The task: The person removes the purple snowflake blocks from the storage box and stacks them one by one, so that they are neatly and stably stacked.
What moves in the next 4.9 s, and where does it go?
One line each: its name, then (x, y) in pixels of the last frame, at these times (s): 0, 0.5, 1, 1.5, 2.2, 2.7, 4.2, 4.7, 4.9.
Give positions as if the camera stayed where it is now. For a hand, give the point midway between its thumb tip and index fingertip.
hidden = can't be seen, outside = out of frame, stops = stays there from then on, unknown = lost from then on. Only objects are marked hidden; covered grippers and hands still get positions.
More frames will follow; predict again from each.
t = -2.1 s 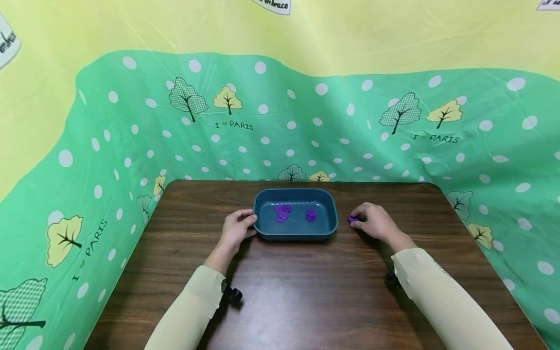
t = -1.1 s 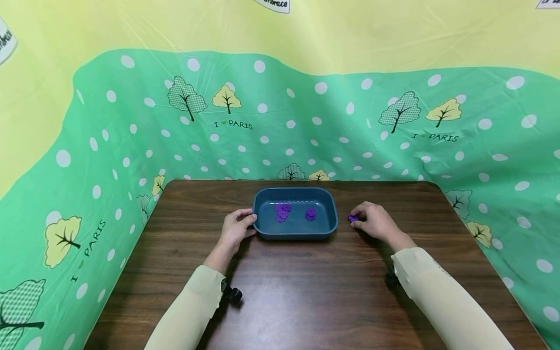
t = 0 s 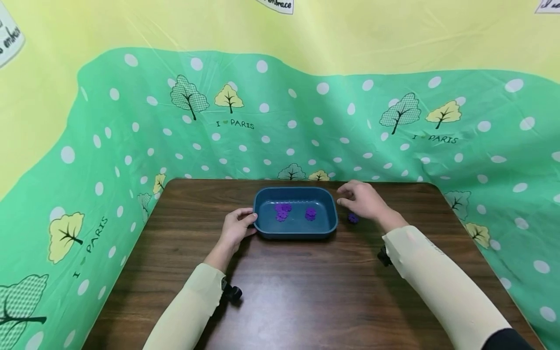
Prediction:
purple snowflake block: (312, 212) (312, 212) (312, 212) (309, 211) (308, 212) (308, 211) (321, 203) (334, 203) (339, 205)
right hand: (348, 197) (328, 201) (316, 208) (316, 214) (317, 215) (317, 216) (328, 204) (343, 205) (348, 206)

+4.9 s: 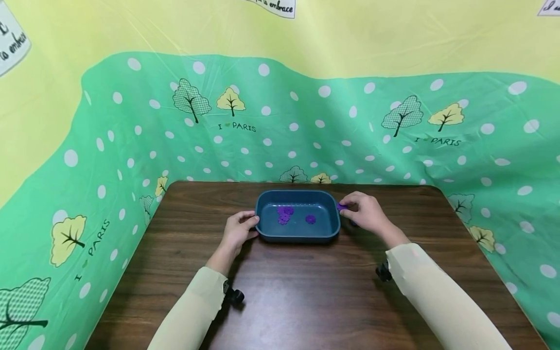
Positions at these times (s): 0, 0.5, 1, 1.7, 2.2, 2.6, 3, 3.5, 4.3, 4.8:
purple snowflake block: (341, 207) (352, 213) (355, 219) stops
right hand: (350, 208) (361, 214) (365, 219) (365, 221) (365, 221) (365, 222) (366, 221) (366, 222) (362, 206) (342, 200)

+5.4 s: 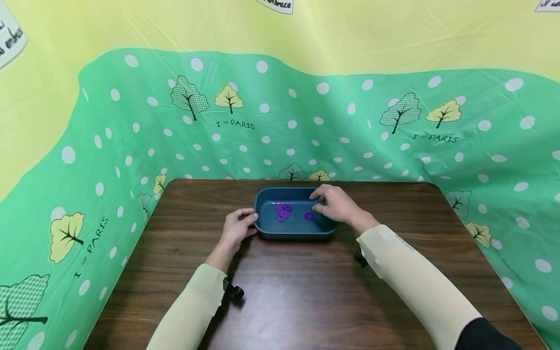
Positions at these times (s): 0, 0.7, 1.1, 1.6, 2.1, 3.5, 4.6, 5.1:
purple snowflake block: (309, 217) (309, 217) (309, 216) (308, 215) (308, 216) (313, 208) (343, 204) (352, 210)
right hand: (321, 204) (312, 215) (313, 217) (313, 217) (314, 218) (320, 211) (351, 206) (361, 211)

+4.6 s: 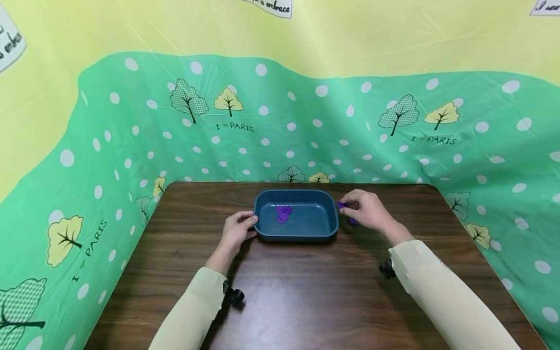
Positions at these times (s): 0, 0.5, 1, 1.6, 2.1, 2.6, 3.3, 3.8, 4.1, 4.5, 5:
purple snowflake block: (342, 206) (351, 211) (353, 218) stops
right hand: (350, 207) (360, 212) (364, 218) (363, 220) (362, 220) (364, 221) (363, 220) (361, 206) (348, 200) (324, 201) (306, 209)

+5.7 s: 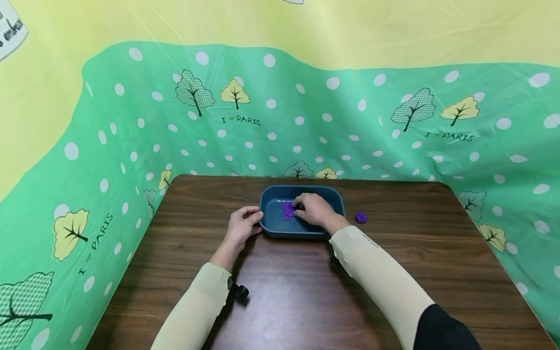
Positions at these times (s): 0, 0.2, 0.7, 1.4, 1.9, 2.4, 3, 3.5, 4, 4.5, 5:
purple snowflake block: (293, 207) (293, 207) (293, 207) (293, 208) (293, 207) (294, 207) (301, 204) (310, 203) (327, 200) (344, 201) (359, 209)
right hand: (301, 210) (301, 210) (302, 211) (302, 211) (301, 210) (301, 209) (309, 207) (315, 205) (334, 202) (352, 203) (368, 210)

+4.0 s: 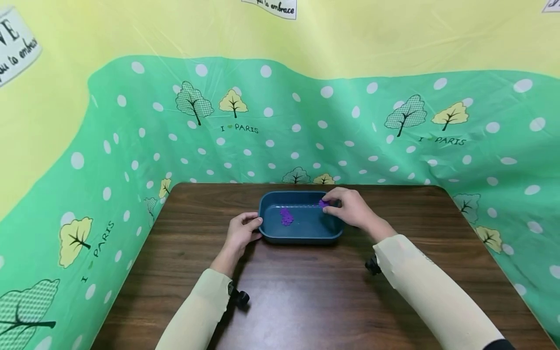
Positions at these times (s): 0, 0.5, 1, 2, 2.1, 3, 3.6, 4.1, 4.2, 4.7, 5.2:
purple snowflake block: (324, 204) (340, 204) (355, 212) (359, 221) stops
right hand: (332, 206) (349, 206) (365, 214) (369, 223) (369, 223) (370, 223) (370, 223) (365, 209) (360, 207) (329, 204) (307, 214)

